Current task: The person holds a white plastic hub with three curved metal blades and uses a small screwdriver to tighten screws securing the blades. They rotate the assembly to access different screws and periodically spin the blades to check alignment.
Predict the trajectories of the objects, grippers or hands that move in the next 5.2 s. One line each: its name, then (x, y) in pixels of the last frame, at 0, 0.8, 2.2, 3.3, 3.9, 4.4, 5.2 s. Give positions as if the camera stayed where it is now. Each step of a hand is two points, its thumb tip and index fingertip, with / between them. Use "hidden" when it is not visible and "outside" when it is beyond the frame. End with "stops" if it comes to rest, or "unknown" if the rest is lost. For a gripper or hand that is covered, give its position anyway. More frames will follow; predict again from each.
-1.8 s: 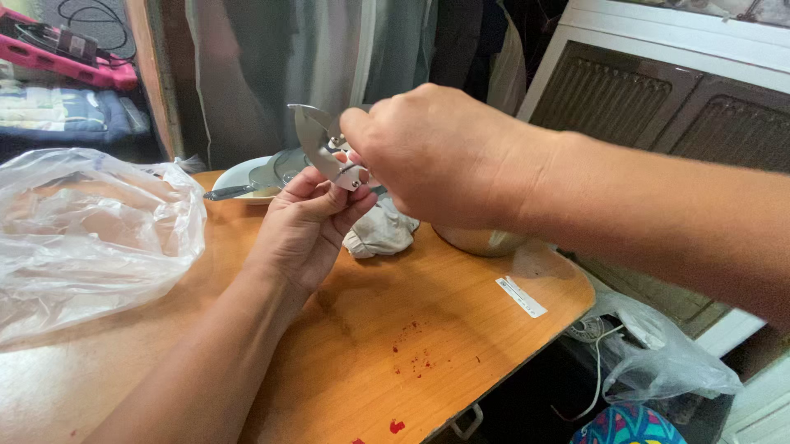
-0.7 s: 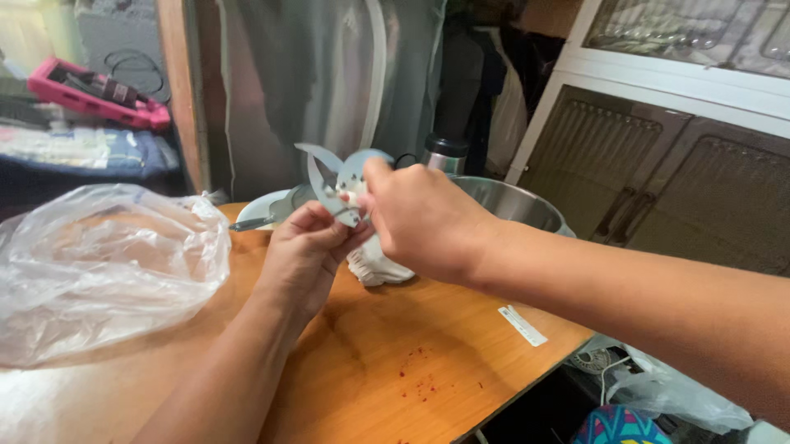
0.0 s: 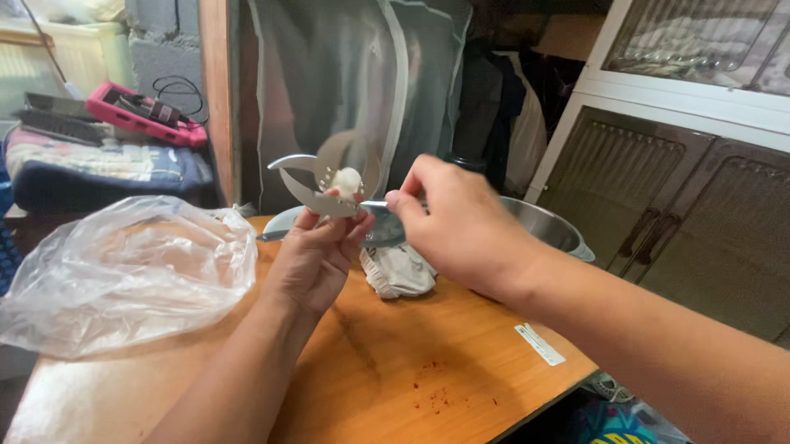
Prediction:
white plastic hub with curved metal blades: (344, 186) (365, 183) (364, 194) (373, 200) (370, 197) stops
small black-handled screwdriver: (386, 203) (410, 185) (444, 186) (418, 192) (417, 191) (413, 203) (410, 200)
left hand: (343, 210)/(340, 192) (348, 200)/(357, 189) (373, 218)/(369, 212) (380, 223)/(377, 211) (380, 220)/(377, 211) (372, 217)/(358, 210) (372, 217)/(358, 217)
right hand: (395, 197)/(414, 205) (424, 187)/(427, 180) (447, 184)/(444, 189) (429, 196)/(416, 189) (431, 194)/(416, 189) (422, 200)/(452, 204) (433, 203)/(446, 200)

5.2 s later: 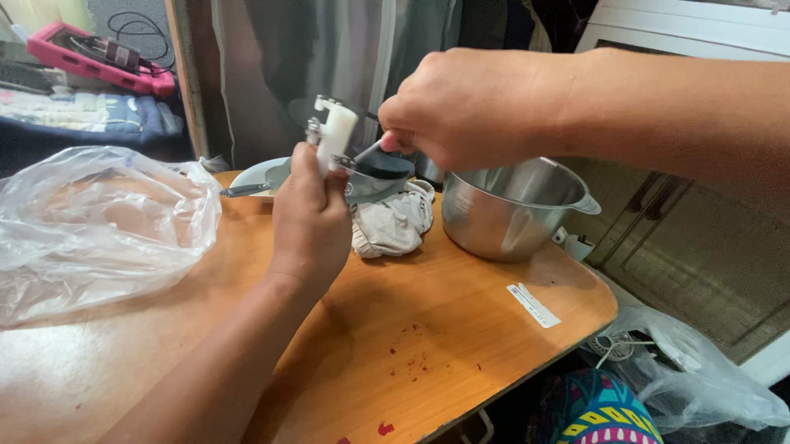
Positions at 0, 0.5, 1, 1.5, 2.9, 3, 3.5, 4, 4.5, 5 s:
white plastic hub with curved metal blades: (336, 136) (350, 143) (343, 147) (337, 142) (344, 149) (339, 148) stops
small black-handled screwdriver: (381, 142) (380, 151) (367, 155) (367, 147) (370, 151) (391, 130) (384, 145) (373, 145) (376, 145) (388, 138)
left hand: (341, 165)/(324, 166) (350, 172)/(336, 173) (345, 173)/(330, 175) (338, 166)/(323, 172) (350, 167)/(344, 183) (345, 168)/(330, 185) (341, 172)/(325, 182) (343, 169)/(329, 184) (346, 170)/(332, 190) (340, 161)/(346, 177)
right hand: (409, 145)/(425, 142) (400, 155)/(402, 146) (378, 154)/(374, 153) (380, 135)/(371, 135) (379, 150)/(374, 150) (377, 146)/(370, 133) (359, 169)/(381, 169) (355, 168)/(349, 163) (362, 167)/(368, 166) (365, 160)/(383, 158)

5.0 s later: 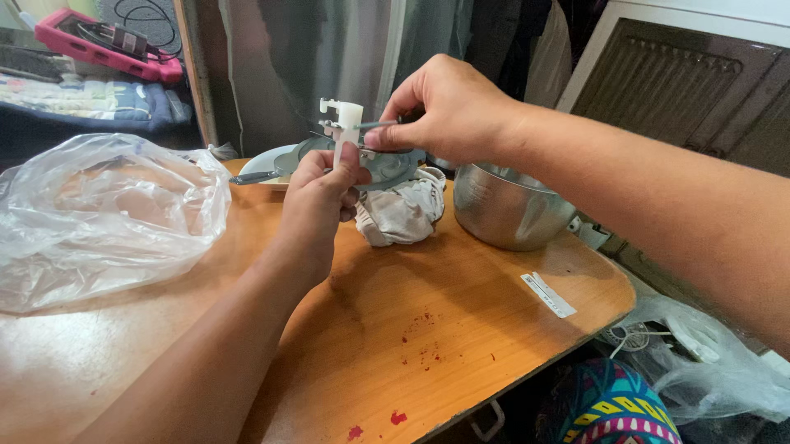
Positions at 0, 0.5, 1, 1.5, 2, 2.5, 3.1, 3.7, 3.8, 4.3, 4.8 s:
white plastic hub with curved metal blades: (347, 131) (344, 146) (347, 153) (340, 155) (329, 154) (333, 147) (341, 147) (344, 153) (345, 155) (336, 155) (327, 151)
small black-handled screwdriver: (397, 122) (386, 137) (393, 139) (385, 149) (400, 208) (409, 122) (386, 137) (379, 150) (376, 152) (362, 155) (364, 150)
left hand: (348, 147)/(355, 164) (359, 169)/(355, 164) (368, 177)/(364, 163) (366, 174)/(348, 171) (349, 172)/(345, 162) (347, 162)/(352, 184) (349, 167)/(366, 169) (356, 170)/(369, 166) (355, 176)/(367, 167) (340, 181)/(360, 175) (334, 175)/(344, 183)
right hand: (374, 146)/(393, 144) (372, 157)/(370, 150) (365, 159)/(379, 158) (375, 167)/(373, 161) (386, 221)/(384, 208) (426, 123)/(417, 124) (404, 132)/(385, 137) (392, 133)/(407, 146) (395, 132)/(405, 144) (391, 139)/(379, 143) (387, 141)/(384, 148)

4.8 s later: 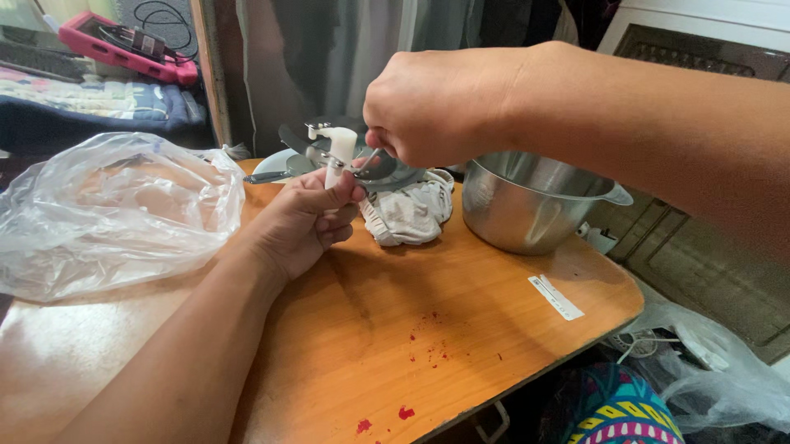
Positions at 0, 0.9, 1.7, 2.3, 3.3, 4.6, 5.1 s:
white plastic hub with curved metal blades: (339, 152) (351, 160) stops
small black-handled screwdriver: (377, 150) (383, 162) (379, 168) (380, 177) (374, 172) (382, 158) (384, 162)
left hand: (346, 175)/(355, 182) (363, 178)/(360, 201) (361, 179)/(358, 199) (365, 193)/(352, 201) (357, 184)/(354, 203) (357, 180)/(378, 178) (359, 182)/(369, 188)
right hand: (399, 142)/(396, 149) (400, 142)/(396, 148) (397, 161)/(401, 163) (421, 171)/(401, 174) (410, 165)/(402, 170) (406, 157)/(390, 148) (400, 161)/(398, 161)

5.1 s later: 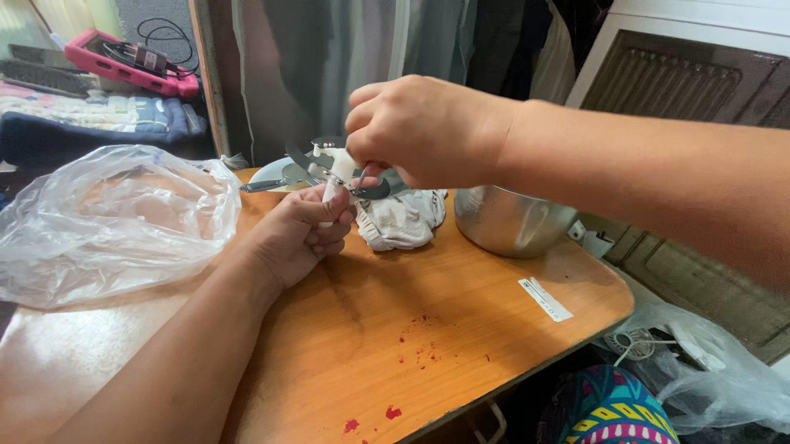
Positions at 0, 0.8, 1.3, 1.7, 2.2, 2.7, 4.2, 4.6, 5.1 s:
white plastic hub with curved metal blades: (339, 171) (338, 171) (341, 171) (332, 169) (334, 171) (334, 169) (340, 168) (332, 166) (315, 158)
small black-handled screwdriver: (365, 170) (366, 160) (371, 171) (362, 164) (376, 155) (389, 152) (375, 167) (368, 167) (413, 198)
left hand: (346, 190)/(356, 195) (345, 183)/(359, 194) (348, 186)/(362, 193) (343, 183)/(358, 183) (339, 185)/(352, 189) (340, 182)/(364, 180) (345, 183)/(363, 187) (339, 178)/(358, 179) (327, 169)/(323, 173)
right hand: (381, 169)/(379, 169) (372, 173)/(360, 178) (388, 161)/(380, 166) (385, 152)/(355, 166) (385, 159)/(357, 172) (370, 176)/(370, 171) (360, 185)/(364, 181) (358, 183)/(359, 172) (388, 201)/(394, 205)

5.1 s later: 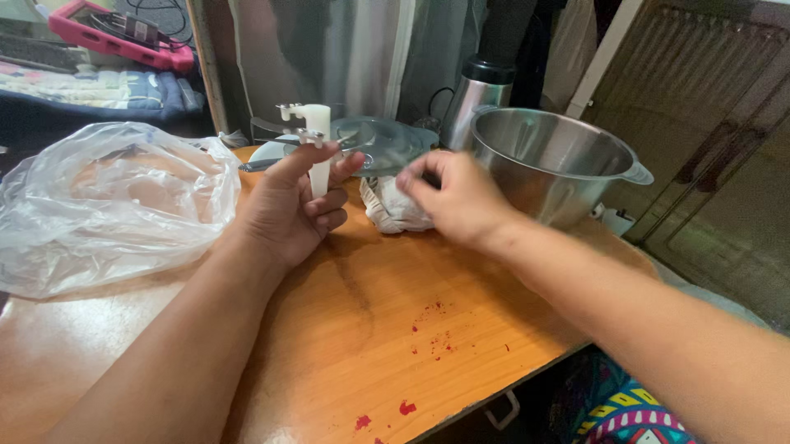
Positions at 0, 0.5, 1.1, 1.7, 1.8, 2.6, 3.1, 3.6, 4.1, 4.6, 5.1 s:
white plastic hub with curved metal blades: (317, 133) (322, 135) (338, 140) (341, 132) (339, 130) (347, 142) (361, 136) (360, 106) (379, 102) (370, 102) (342, 101)
small black-handled screwdriver: (426, 176) (432, 193) (429, 159) (452, 134) (449, 136) (436, 146) (445, 151) (448, 126) (457, 129) (448, 134) (424, 131)
left hand: (331, 145)/(328, 150) (334, 147)/(334, 153) (345, 153)/(375, 147) (337, 150)/(348, 141) (336, 153)/(342, 134) (347, 172)/(354, 139) (362, 191)/(370, 152) (348, 155)/(329, 137) (367, 172)/(360, 134) (354, 130)/(367, 127) (333, 126)/(342, 130)
right hand: (398, 181)/(404, 185) (398, 185)/(395, 182) (405, 147)/(390, 136) (393, 154)/(391, 162) (392, 158)/(389, 162) (378, 166)/(380, 165) (381, 161)/(381, 165) (382, 132)/(381, 140) (393, 133)/(392, 141) (374, 136)/(368, 142) (365, 133)/(364, 149)

